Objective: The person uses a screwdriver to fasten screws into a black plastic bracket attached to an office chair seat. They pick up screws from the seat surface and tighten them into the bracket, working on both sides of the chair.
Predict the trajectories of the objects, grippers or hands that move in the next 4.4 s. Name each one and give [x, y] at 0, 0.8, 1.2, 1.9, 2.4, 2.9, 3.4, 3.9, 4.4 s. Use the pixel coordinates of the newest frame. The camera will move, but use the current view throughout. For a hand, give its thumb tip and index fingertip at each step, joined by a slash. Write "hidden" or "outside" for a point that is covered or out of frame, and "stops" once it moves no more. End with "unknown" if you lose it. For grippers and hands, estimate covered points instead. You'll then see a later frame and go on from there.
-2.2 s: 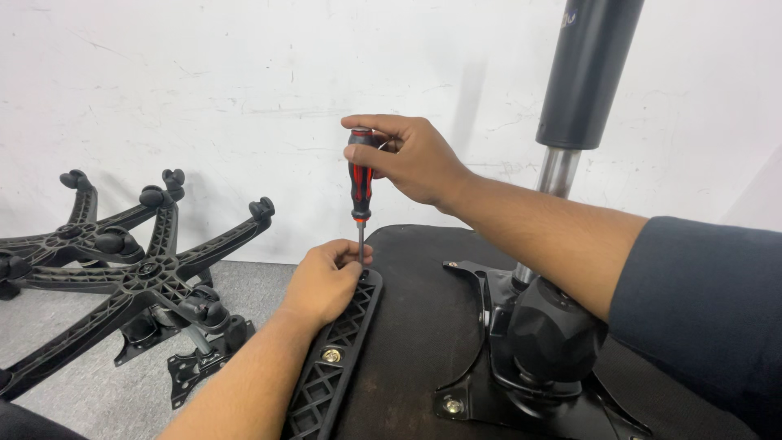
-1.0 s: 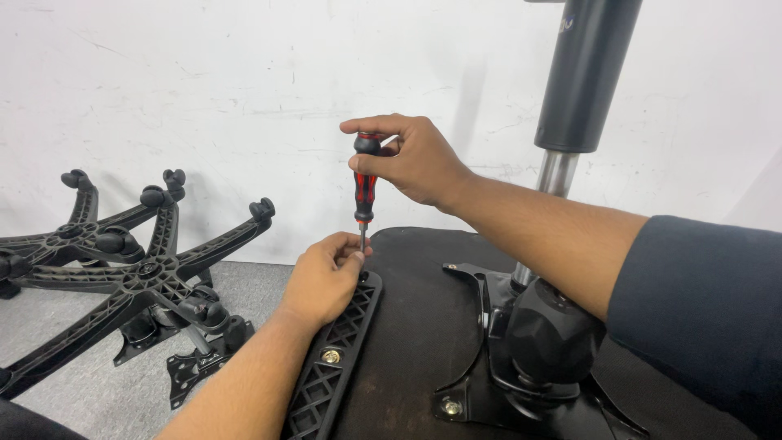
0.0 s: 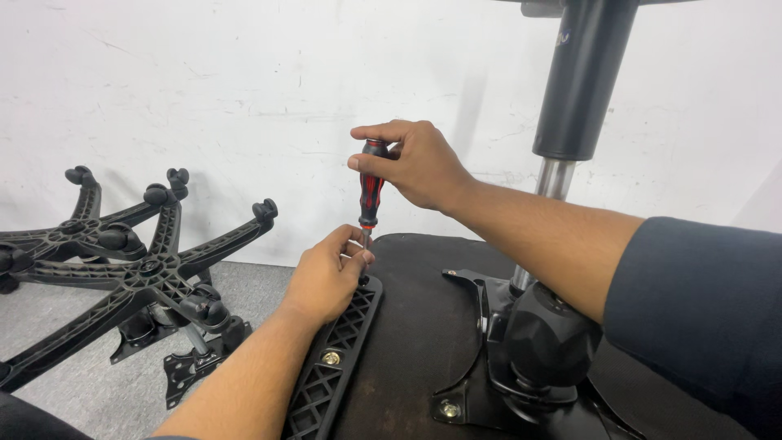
left hand: [366, 256]/[365, 247] [373, 243]/[366, 244] [374, 232]/[363, 220] [373, 225]/[361, 216] [370, 219]/[363, 214] [386, 222]/[361, 216] [377, 223]/[373, 218] [373, 220]/[366, 212] [358, 253]/[362, 235]
right hand: [351, 162]/[352, 139] [351, 174]/[352, 143] [360, 172]/[348, 137] [349, 176]/[345, 140] [366, 176]/[342, 129] [379, 143]/[351, 136] [368, 155]/[358, 142] [353, 170]/[353, 135] [360, 192]/[357, 125]

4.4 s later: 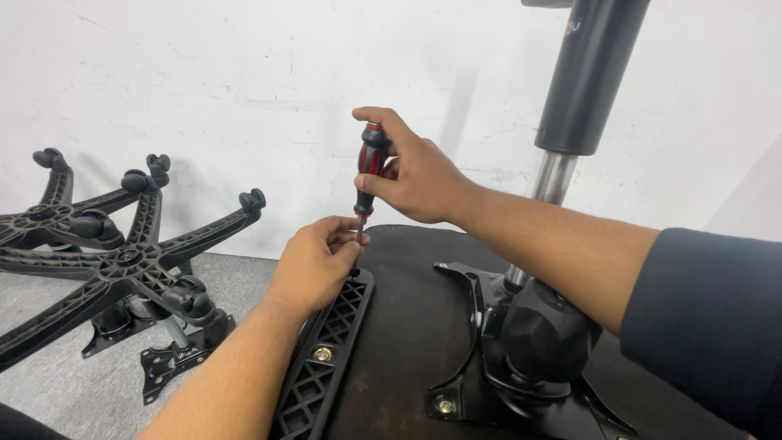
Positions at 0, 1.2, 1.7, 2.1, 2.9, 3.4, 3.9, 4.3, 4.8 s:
red and black screwdriver: [365, 192] [387, 161] [327, 199] [321, 241] [211, 363] [178, 359] [159, 396] [147, 407] [149, 404]
left hand: [354, 244]/[359, 226] [353, 378]/[307, 303] outside/[297, 369] outside/[284, 412] outside outside outside outside outside
right hand: [358, 182]/[356, 114] [369, 134]/[384, 138] [296, 175]/[322, 174] [266, 128]/[304, 187] [97, 265]/[177, 260] outside/[85, 120] [104, 246]/[3, 140] [67, 344]/outside [26, 375]/outside

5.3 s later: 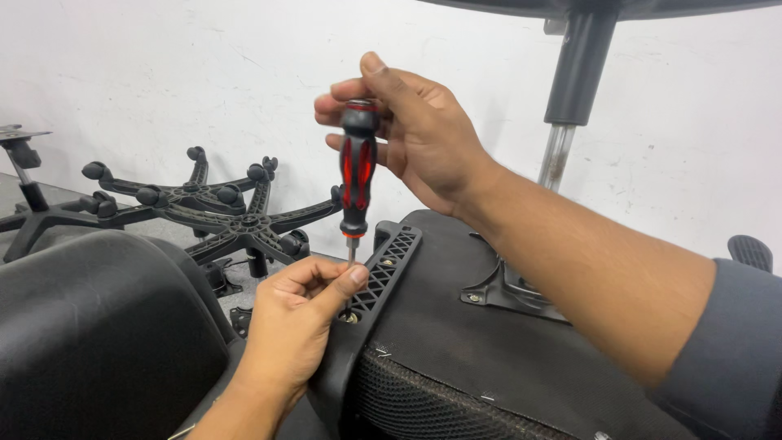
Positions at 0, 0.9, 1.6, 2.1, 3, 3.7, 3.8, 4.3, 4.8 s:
red and black screwdriver: [356, 204] [369, 210] [363, 211] [369, 207] [364, 212] [360, 222] [359, 222] [354, 221] [354, 214]
left hand: [359, 272]/[363, 278] [354, 272]/[371, 275] [359, 273]/[372, 275] [365, 276]/[383, 283] [422, 89]/[413, 102] [384, 99]/[396, 114] [379, 97]/[394, 115] [369, 99]/[385, 113] [348, 73]/[362, 77]
right hand: [370, 60]/[333, 92] [369, 87]/[368, 118] [365, 98]/[355, 123] [362, 100]/[314, 76] [360, 88]/[370, 138] [350, 115]/[348, 153] [349, 114]/[342, 151] [344, 114]/[342, 151] [341, 85]/[329, 127]

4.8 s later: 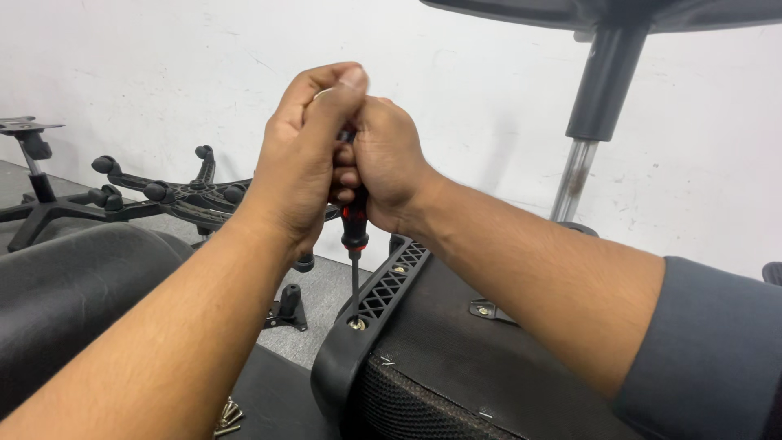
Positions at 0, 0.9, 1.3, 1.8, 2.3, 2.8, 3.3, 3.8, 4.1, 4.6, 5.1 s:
red and black screwdriver: [354, 220] [364, 218] [370, 221] [382, 154] [386, 190] [352, 234] [298, 262] [298, 268] [301, 268] [325, 205] [347, 200]
metal screw: hidden hidden hidden hidden hidden hidden hidden hidden [201, 414] [248, 260] [324, 235]
left hand: [351, 80]/[363, 84] [332, 253]/[370, 282] [345, 255]/[366, 283] [353, 260]/[374, 282] [355, 269]/[367, 288] [245, 329]/[250, 339] [204, 410]/[214, 403] outside [199, 418]/[207, 409] [251, 270]/[247, 267] [323, 244]/[324, 222]
right hand: [342, 91]/[330, 133] [363, 101]/[355, 123] [374, 105]/[361, 125] [401, 12]/[396, 45] [429, 156]/[438, 141] [387, 185]/[380, 201] [342, 204]/[339, 216] [342, 206]/[339, 218] [343, 207]/[342, 220] [377, 211]/[359, 218] [398, 172]/[394, 183]

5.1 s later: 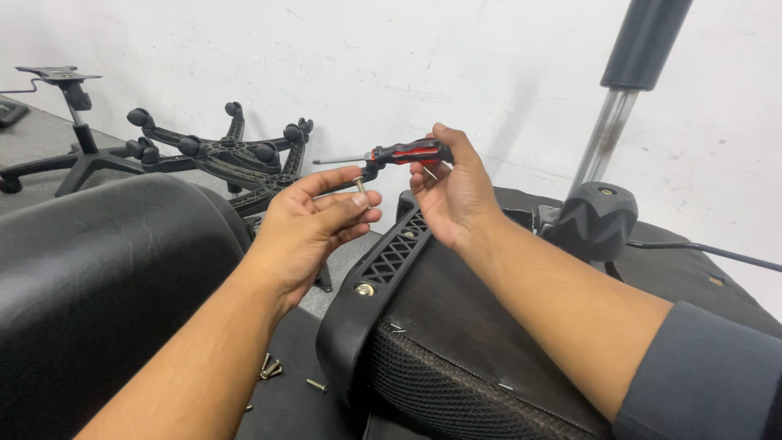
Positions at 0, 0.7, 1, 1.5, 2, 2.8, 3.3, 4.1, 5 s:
red and black screwdriver: [385, 155] [524, 100] [643, 108] outside outside outside outside outside outside
metal screw: [362, 188] [485, 168] [612, 143] outside outside hidden hidden hidden [781, 367]
left hand: [362, 196]/[361, 177] [508, 178]/[503, 170] [632, 157]/[639, 134] outside outside outside/[754, 359] [777, 363]/[756, 368] outside/[770, 373] [776, 366]/[758, 370]
right hand: [439, 126]/[434, 139] [613, 39]/[583, 66] [768, 48]/[705, 80] outside outside outside outside outside outside

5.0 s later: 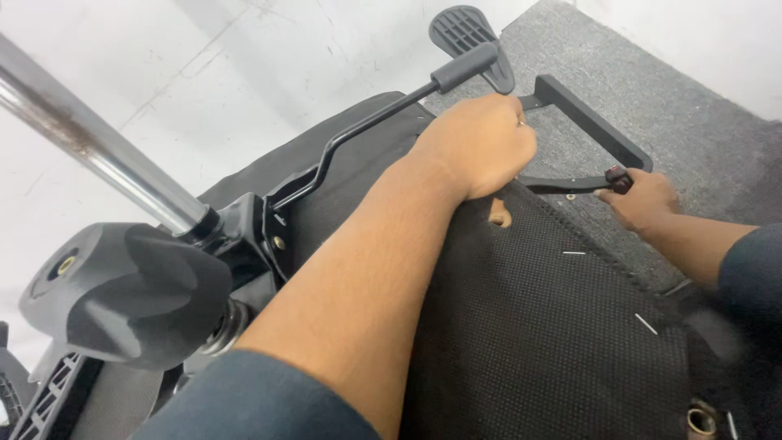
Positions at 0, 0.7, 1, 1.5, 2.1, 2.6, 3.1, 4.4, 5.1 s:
red and black screwdriver: [621, 186] [637, 192] [636, 204] [645, 218] [642, 205] [624, 219] [614, 188] outside outside
black plastic armrest bracket: [574, 141] [593, 146] [591, 146] [592, 144] [594, 157] [594, 161] [588, 137] [640, 220] [650, 439]
metal screw: [522, 122] [524, 121] [525, 120] [522, 124] [519, 122] [524, 117] hidden [500, 118] [459, 108]
left hand: [515, 133]/[509, 138] [524, 129]/[516, 133] [519, 130]/[510, 136] [521, 131]/[512, 139] [520, 131]/[514, 135] [523, 127]/[514, 139] [531, 126]/[523, 136] [499, 134]/[491, 123] [461, 124]/[459, 109]
right hand: [594, 193]/[617, 181] [615, 180]/[622, 183] [616, 186]/[621, 186] [609, 202]/[625, 207] [619, 222]/[651, 228] [631, 237]/[647, 232] [594, 201]/[620, 201] [672, 229]/[679, 222] [686, 291]/[703, 269]

